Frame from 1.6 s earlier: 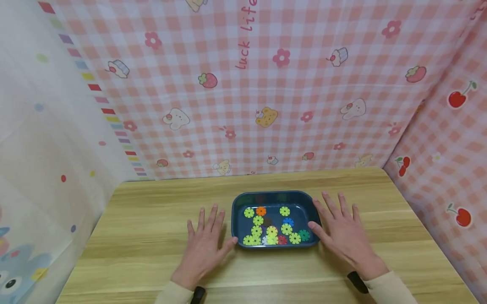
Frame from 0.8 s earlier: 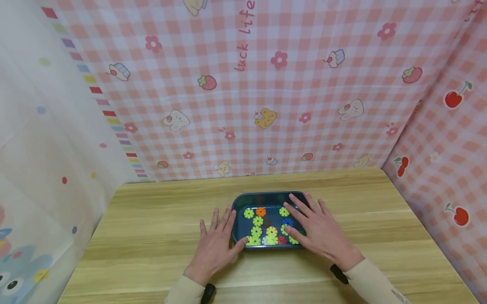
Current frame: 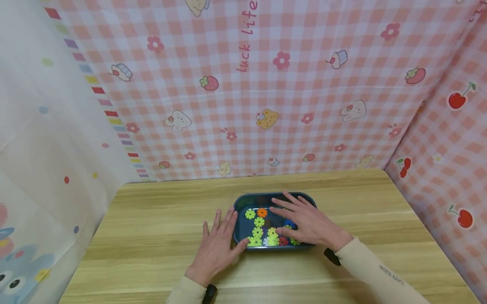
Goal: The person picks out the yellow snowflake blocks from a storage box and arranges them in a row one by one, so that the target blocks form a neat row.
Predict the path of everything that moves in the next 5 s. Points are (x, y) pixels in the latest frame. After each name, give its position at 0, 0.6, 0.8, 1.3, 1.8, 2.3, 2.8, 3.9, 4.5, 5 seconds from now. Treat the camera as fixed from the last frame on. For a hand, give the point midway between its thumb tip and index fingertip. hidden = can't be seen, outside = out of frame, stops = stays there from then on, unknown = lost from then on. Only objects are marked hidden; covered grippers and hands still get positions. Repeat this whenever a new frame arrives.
yellow snowflake block: (273, 241) (273, 241) (273, 241) (273, 241) (273, 241) (274, 241) (275, 230) (271, 243) (262, 262) (253, 276)
right hand: (271, 217) (269, 229) (268, 232) (269, 235) (270, 237) (269, 237) (273, 227) (268, 240) (259, 258) (251, 271)

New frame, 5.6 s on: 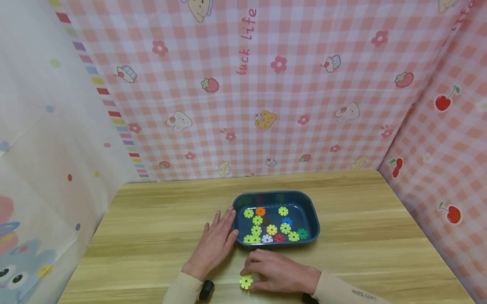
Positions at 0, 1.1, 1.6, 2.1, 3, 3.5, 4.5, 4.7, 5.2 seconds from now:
right hand: (244, 277) (249, 269) (263, 233) (269, 225) stops

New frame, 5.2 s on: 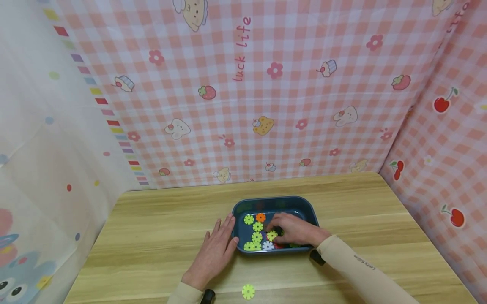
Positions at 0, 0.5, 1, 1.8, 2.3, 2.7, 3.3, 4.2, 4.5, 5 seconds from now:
yellow snowflake block: (272, 236) (272, 236) (271, 235) (272, 231) (269, 250) (265, 269) (262, 283) (262, 288) stops
right hand: (267, 233) (267, 234) (267, 232) (268, 229) (265, 247) (262, 265) (258, 278) (258, 283) stops

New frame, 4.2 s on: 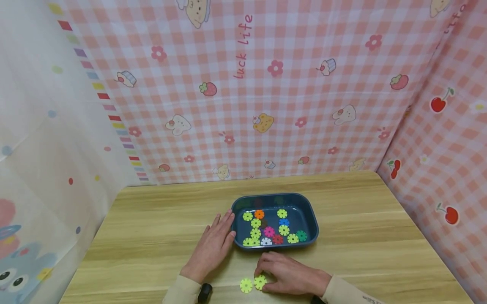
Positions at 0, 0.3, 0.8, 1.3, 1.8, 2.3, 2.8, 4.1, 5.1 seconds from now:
right hand: (256, 277) (257, 278) (257, 278) (257, 279) (260, 246) (259, 218) (255, 213) (252, 218) (252, 222)

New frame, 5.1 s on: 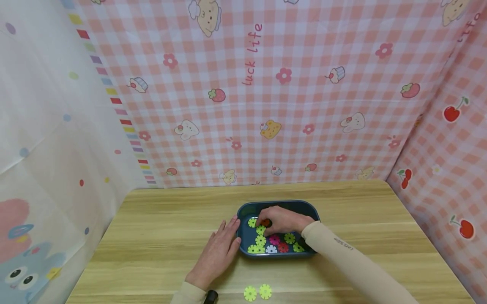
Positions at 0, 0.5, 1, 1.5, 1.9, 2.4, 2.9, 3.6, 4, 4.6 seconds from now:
yellow snowflake block: (261, 231) (261, 231) (261, 231) (262, 232) (263, 224) (267, 219) (270, 220) (274, 236) (276, 254) (279, 274)
right hand: (257, 228) (258, 228) (258, 229) (257, 230) (259, 224) (263, 218) (265, 219) (269, 234) (271, 251) (274, 271)

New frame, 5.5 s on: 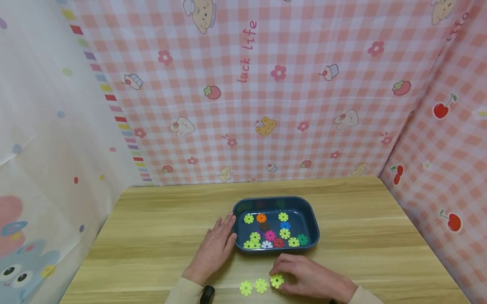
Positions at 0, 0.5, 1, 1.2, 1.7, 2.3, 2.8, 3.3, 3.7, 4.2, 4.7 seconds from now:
right hand: (271, 278) (272, 280) (271, 281) (271, 281) (269, 282) (270, 282) (270, 282) (270, 280) (269, 267) (267, 235) (259, 216)

